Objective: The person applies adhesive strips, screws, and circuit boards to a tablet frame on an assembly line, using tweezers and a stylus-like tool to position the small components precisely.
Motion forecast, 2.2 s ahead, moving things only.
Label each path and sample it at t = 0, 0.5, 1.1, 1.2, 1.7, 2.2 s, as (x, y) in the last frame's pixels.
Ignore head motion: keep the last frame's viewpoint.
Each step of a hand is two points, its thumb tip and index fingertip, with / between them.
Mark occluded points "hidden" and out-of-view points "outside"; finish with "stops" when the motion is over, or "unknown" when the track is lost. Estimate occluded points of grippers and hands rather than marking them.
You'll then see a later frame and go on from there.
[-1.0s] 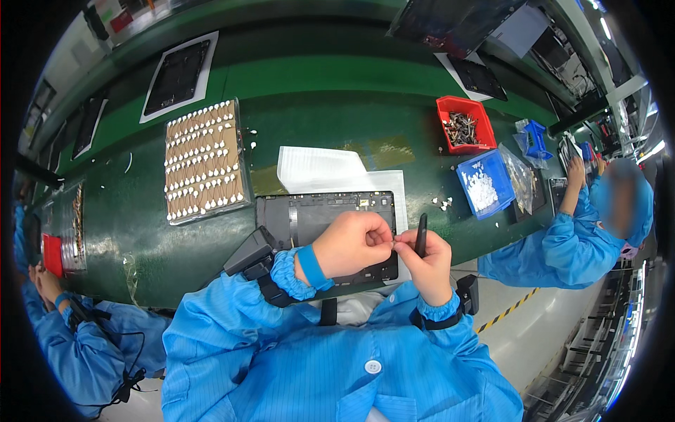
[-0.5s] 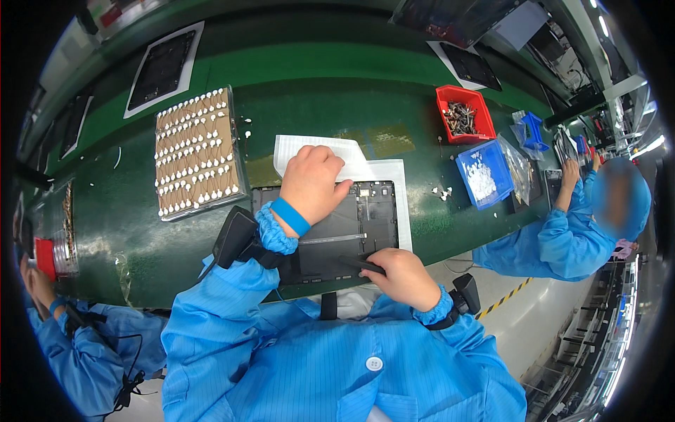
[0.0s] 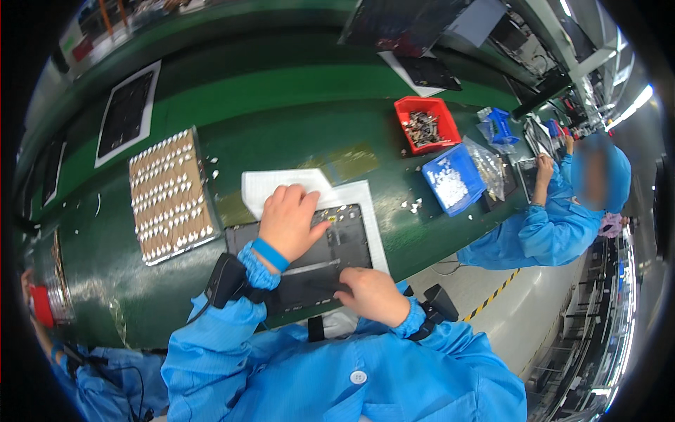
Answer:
black tweezers: (339, 286) (420, 122) (432, 112) (445, 116) (364, 203) (374, 195)
left hand: (322, 226)/(315, 197) (321, 232)/(318, 202) (321, 230)/(317, 201) (320, 230)/(318, 201) (322, 230)/(318, 201) (328, 228)/(330, 188)
right hand: (339, 296)/(347, 285) (422, 130)/(422, 126) (425, 119)/(426, 114) (433, 125)/(433, 121) (356, 212)/(361, 212) (364, 200)/(368, 200)

